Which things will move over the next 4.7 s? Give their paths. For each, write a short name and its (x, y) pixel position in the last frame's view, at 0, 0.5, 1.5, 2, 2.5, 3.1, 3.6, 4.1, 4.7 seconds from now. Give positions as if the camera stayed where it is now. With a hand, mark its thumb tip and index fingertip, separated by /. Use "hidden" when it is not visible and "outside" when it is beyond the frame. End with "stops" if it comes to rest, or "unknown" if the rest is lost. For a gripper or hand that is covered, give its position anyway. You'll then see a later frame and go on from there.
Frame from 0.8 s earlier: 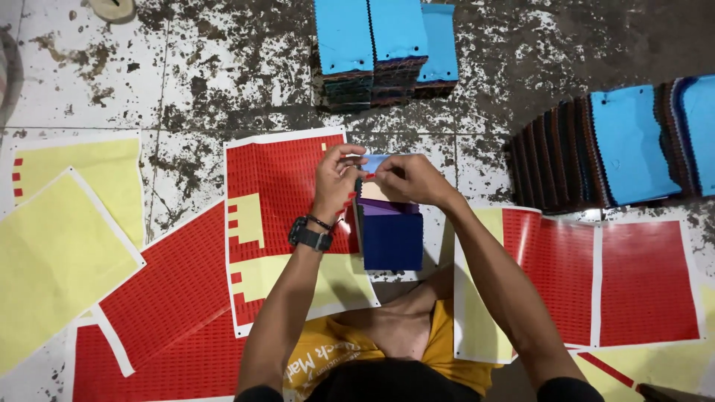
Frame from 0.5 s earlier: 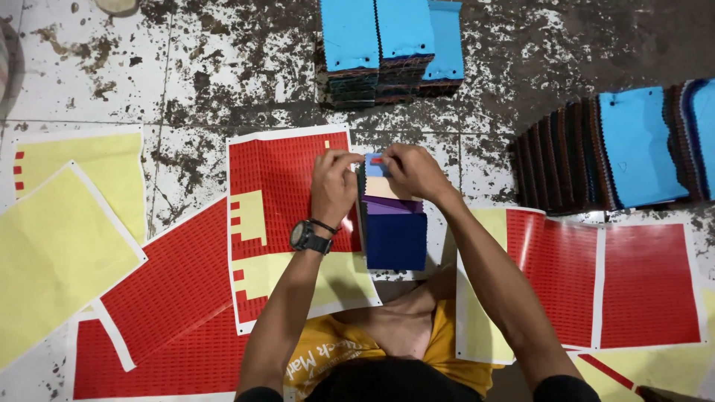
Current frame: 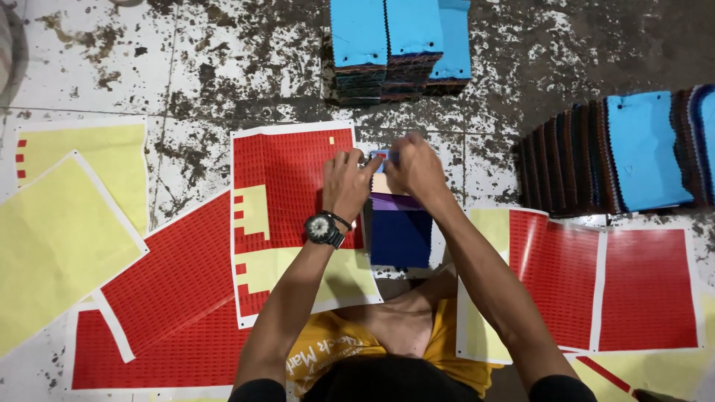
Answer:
small red sticker: (355, 188) (350, 187) (385, 162) (382, 159) (381, 159) hidden hidden hidden hidden
small red sticker: (350, 197) (346, 196) hidden hidden hidden (376, 187) (383, 160) (383, 158) hidden
small red sticker: (345, 205) (343, 204) hidden hidden hidden (370, 195) hidden hidden hidden
left hand: (366, 168)/(378, 162) (347, 163)/(355, 146) (356, 152)/(361, 146) (364, 166)/(379, 163) (358, 161)/(371, 150) (381, 140)/(387, 137) (353, 153)/(358, 145) (368, 164)/(380, 161) (346, 160)/(358, 150)
right hand: (390, 166)/(394, 155) (400, 163)/(402, 170) (392, 162)/(390, 165) (384, 167)/(384, 167) (399, 154)/(400, 163) (385, 185)/(380, 182) (393, 166)/(390, 167) (389, 171)/(389, 170) (398, 160)/(403, 166)

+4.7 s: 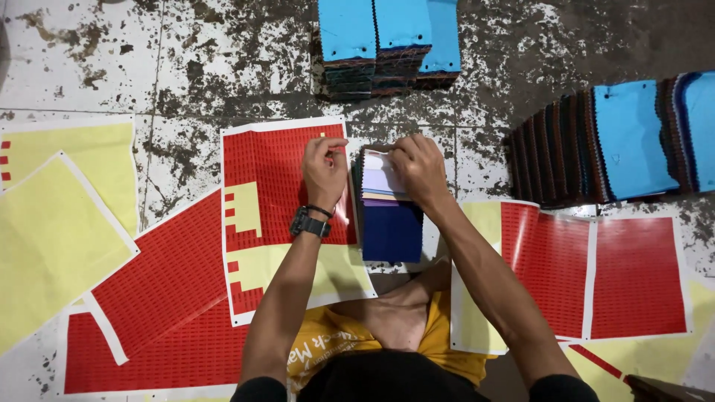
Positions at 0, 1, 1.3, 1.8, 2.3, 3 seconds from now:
small red sticker: hidden (373, 169) (373, 152) (375, 150) (376, 148) hidden
left hand: (336, 154)/(347, 144) (338, 127)/(344, 117) (347, 159)/(355, 153) (356, 160)/(369, 156) (346, 162)/(357, 152) (361, 156)/(374, 160)
right hand: (388, 152)/(393, 159) (385, 177)/(380, 174) (381, 158)/(377, 156) (379, 164)/(377, 161) (390, 148)/(393, 153) (399, 202)/(381, 162)

